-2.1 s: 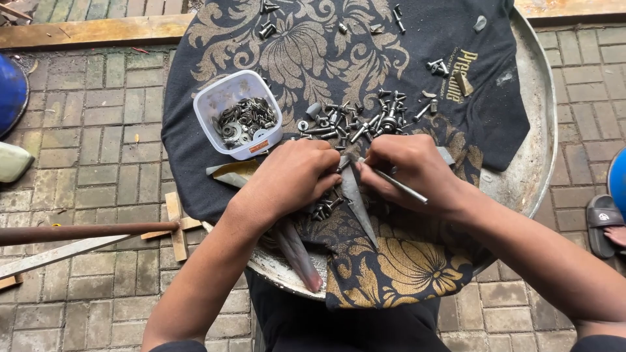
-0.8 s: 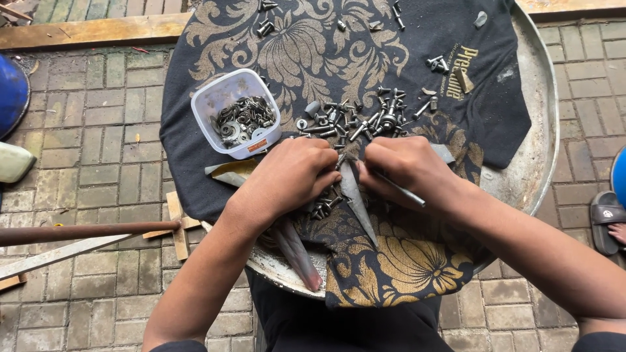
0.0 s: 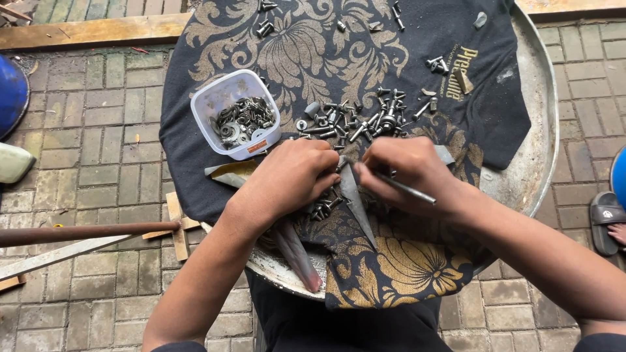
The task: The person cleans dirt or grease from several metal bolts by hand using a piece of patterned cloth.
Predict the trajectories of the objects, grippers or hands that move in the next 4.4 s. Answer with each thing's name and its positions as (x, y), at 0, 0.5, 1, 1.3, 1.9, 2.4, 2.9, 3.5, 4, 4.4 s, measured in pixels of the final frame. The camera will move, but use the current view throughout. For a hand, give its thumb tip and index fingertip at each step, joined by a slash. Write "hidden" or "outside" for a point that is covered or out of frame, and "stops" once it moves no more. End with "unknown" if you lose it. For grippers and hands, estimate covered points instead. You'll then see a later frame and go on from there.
right hand: (358, 167)/(374, 176) (357, 164)/(375, 174) (365, 155)/(376, 167) (361, 159)/(374, 169) (353, 175)/(369, 183) (367, 151)/(382, 162) (358, 168)/(373, 178) (365, 155)/(379, 166) (360, 162)/(377, 170) (358, 165)/(374, 174)

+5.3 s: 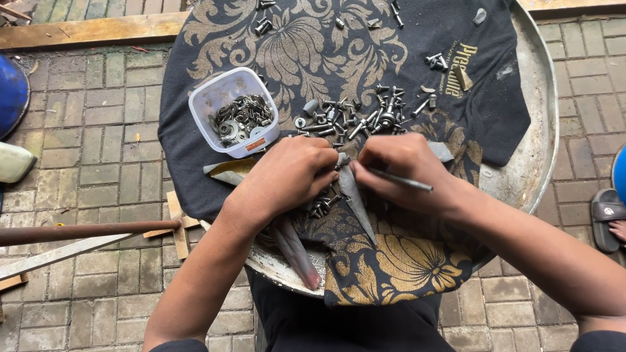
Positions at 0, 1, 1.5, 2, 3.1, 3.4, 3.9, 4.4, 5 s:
thin metal rod tool: (397, 178) (399, 178) (391, 185) (395, 200) (398, 203) (408, 195) (407, 200) (403, 192) (392, 168)
right hand: (352, 165)/(366, 171) (355, 163)/(362, 167) (354, 168)/(362, 171) (354, 178)/(371, 182) (351, 179)/(366, 186) (362, 161)/(378, 170) (361, 164)/(375, 174) (357, 164)/(367, 172) (355, 156)/(369, 163)

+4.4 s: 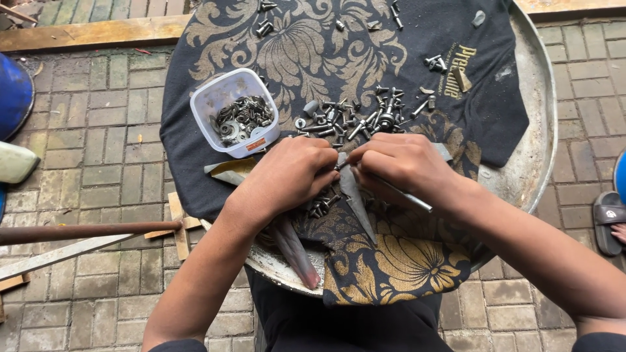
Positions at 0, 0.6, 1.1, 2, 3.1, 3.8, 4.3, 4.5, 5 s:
thin metal rod tool: (402, 193) (391, 168) (399, 153) (392, 161) (393, 171) (400, 202) (397, 156) (390, 154) (388, 158)
right hand: (356, 164)/(367, 173) (354, 157)/(368, 163) (356, 149)/(369, 156) (351, 160)/(360, 164) (352, 160)/(356, 159) (358, 181)/(363, 182) (353, 157)/(357, 156) (350, 161)/(353, 158) (351, 160)/(357, 161)

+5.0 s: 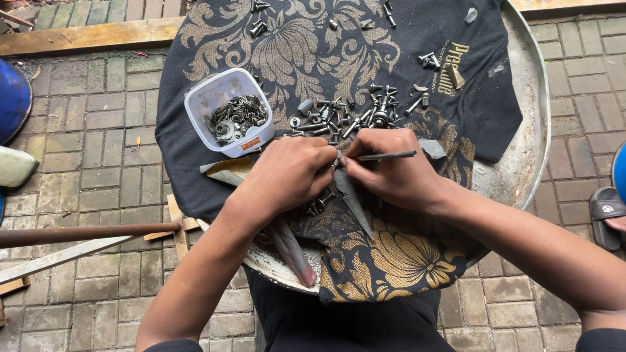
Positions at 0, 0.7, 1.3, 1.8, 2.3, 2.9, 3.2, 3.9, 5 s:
thin metal rod tool: (382, 156) (379, 182) (382, 189) (385, 169) (383, 167) (388, 160) (382, 159) (380, 156) (387, 183)
right hand: (345, 159)/(351, 160) (342, 172)/(354, 173) (345, 178)/(356, 180) (349, 162)/(362, 166) (344, 163)/(359, 168) (349, 153)/(362, 158) (346, 158)/(347, 155) (342, 157)/(342, 156) (346, 166)/(352, 163)

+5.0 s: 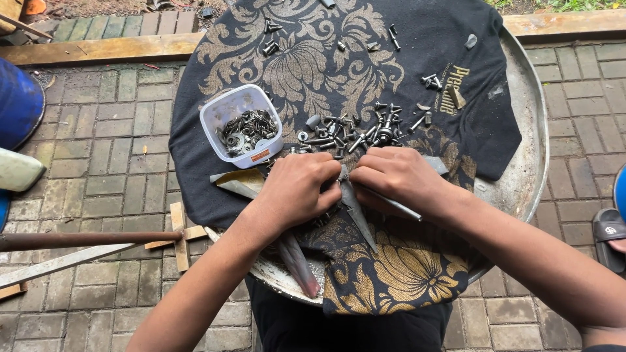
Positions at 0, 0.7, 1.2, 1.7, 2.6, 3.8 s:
thin metal rod tool: (392, 202) (397, 208) (398, 206) (400, 206) (398, 180) (399, 193)

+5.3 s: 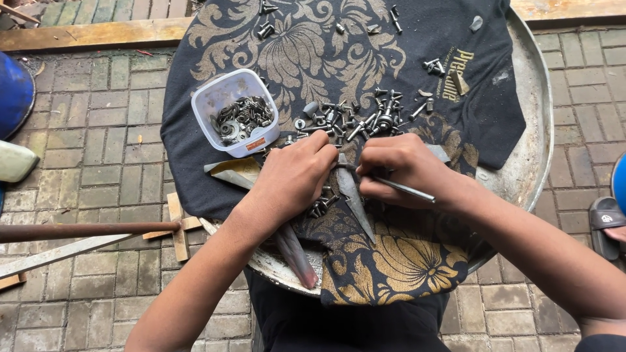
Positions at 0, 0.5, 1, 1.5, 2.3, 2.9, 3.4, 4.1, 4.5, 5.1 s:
thin metal rod tool: (401, 188) (398, 186) (391, 189) (391, 183) (394, 189) (393, 191) (394, 187) (396, 182) (396, 175) (393, 177)
right hand: (356, 176)/(367, 179) (351, 174)/(360, 175) (349, 187)/(358, 187) (350, 173)/(356, 170) (347, 181)/(364, 180) (348, 179)/(361, 178) (347, 181)/(358, 181) (349, 177)/(361, 175) (353, 165)/(363, 167) (351, 170)/(359, 172)

